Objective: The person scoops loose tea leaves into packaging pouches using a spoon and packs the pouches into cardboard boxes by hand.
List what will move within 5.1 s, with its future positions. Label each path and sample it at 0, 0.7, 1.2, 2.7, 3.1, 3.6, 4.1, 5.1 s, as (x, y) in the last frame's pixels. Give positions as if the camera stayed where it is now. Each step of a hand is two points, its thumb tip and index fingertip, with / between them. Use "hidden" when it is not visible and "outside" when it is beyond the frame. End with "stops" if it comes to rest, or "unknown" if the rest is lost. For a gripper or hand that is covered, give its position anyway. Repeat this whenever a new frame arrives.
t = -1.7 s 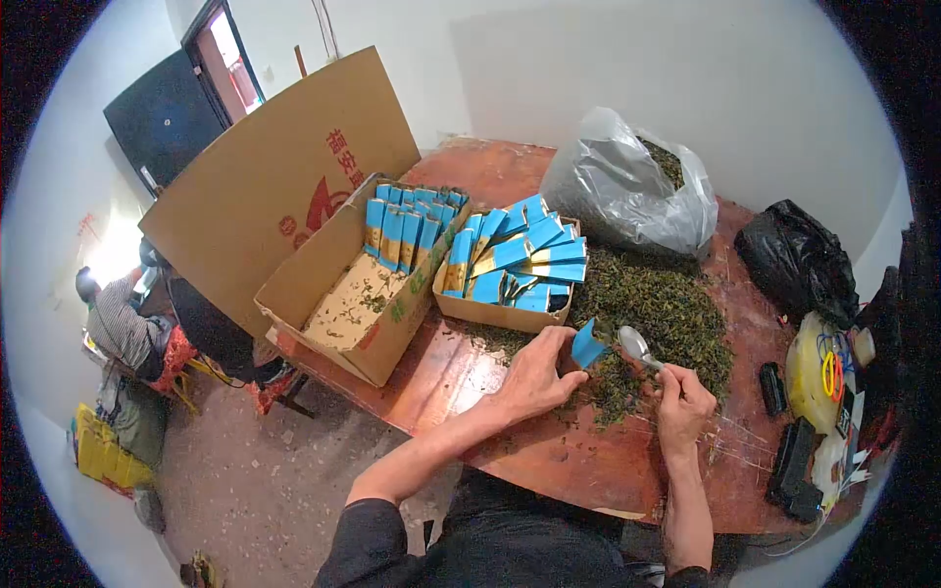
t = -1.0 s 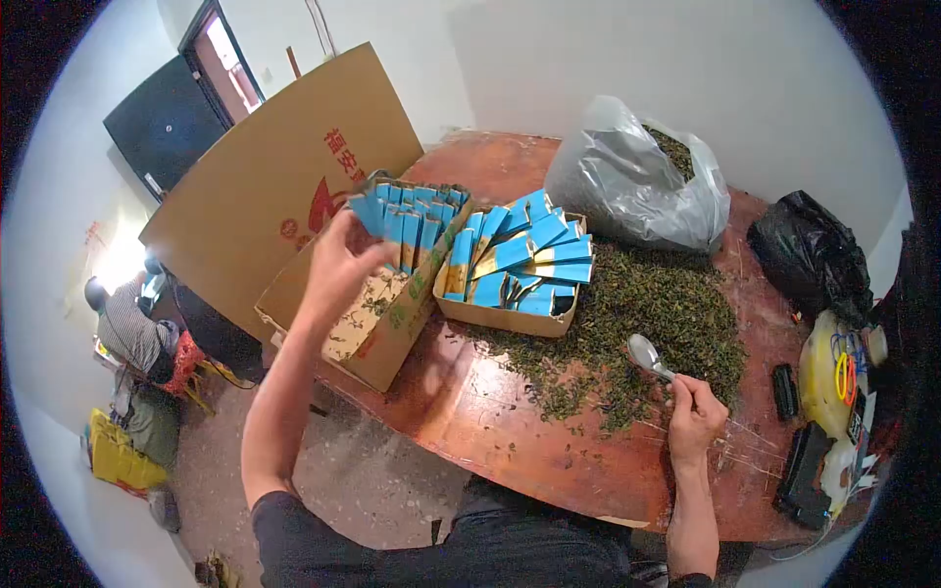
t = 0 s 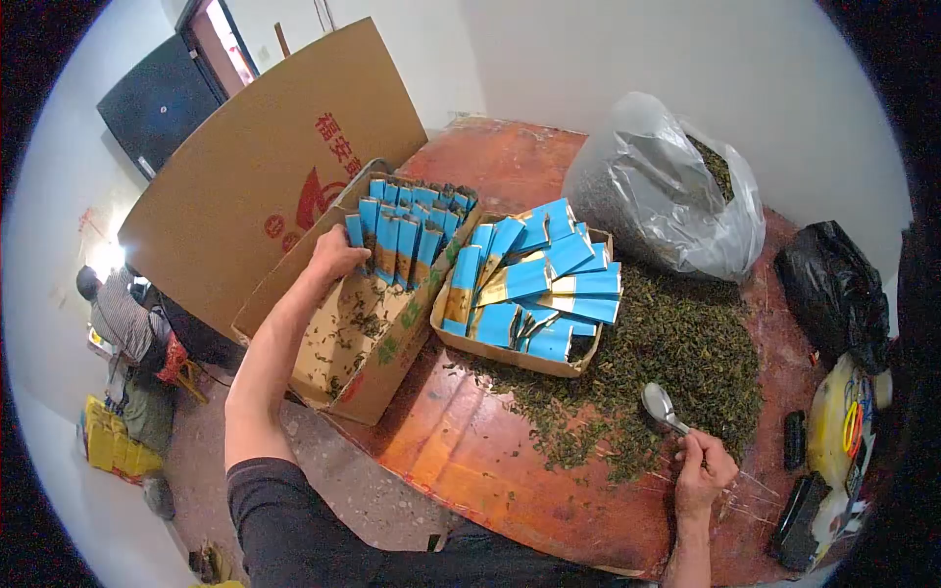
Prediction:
metal spoon: (663, 407) (656, 411) (649, 420) (644, 428) (645, 426) (581, 473) (569, 444) (637, 393)
blue and gold tea pouch: hidden hidden hidden (486, 257) (500, 270) (511, 383) (510, 405) (575, 424)
left hand: (366, 252)/(346, 239) (361, 250)/(342, 230) (473, 293)/(456, 256) (502, 309)/(488, 266) (493, 305)/(485, 254) (511, 410)/(510, 371) (513, 431)/(510, 393) (568, 446)/(576, 410)
right hand: (693, 436)/(690, 435) (685, 438)/(683, 438) (680, 440)/(678, 442) (670, 444)/(672, 447) (671, 444)/(672, 446) (631, 478)/(622, 481) (611, 434)/(601, 441) (659, 381)/(664, 385)

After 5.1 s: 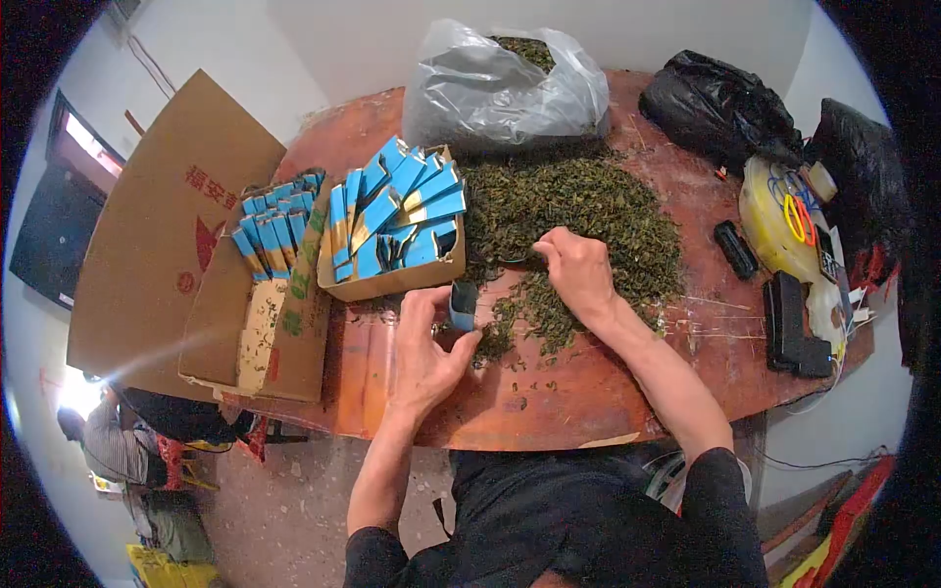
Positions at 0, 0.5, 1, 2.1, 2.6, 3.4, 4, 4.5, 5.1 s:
metal spoon: (523, 262) (535, 251) (548, 249) (544, 254) (544, 248) (540, 239) (572, 256) (551, 260) (540, 250)
blue and gold tea pouch: (463, 307) (500, 291) (496, 284) (502, 280) (509, 277) (509, 276) (496, 280) stops
left hand: (470, 332)/(454, 293) (506, 317)/(486, 273) (505, 310)/(486, 266) (510, 305)/(490, 261) (514, 304)/(493, 259) (515, 306)/(493, 259) (507, 304)/(479, 264) stops
right hand: (538, 242)/(546, 243) (549, 242)/(555, 242) (570, 238)/(572, 238) (580, 241)/(588, 240) (575, 249)/(578, 248) (575, 260)/(584, 258) (600, 254)/(614, 258) (567, 260)/(581, 266) (566, 244)/(571, 243)

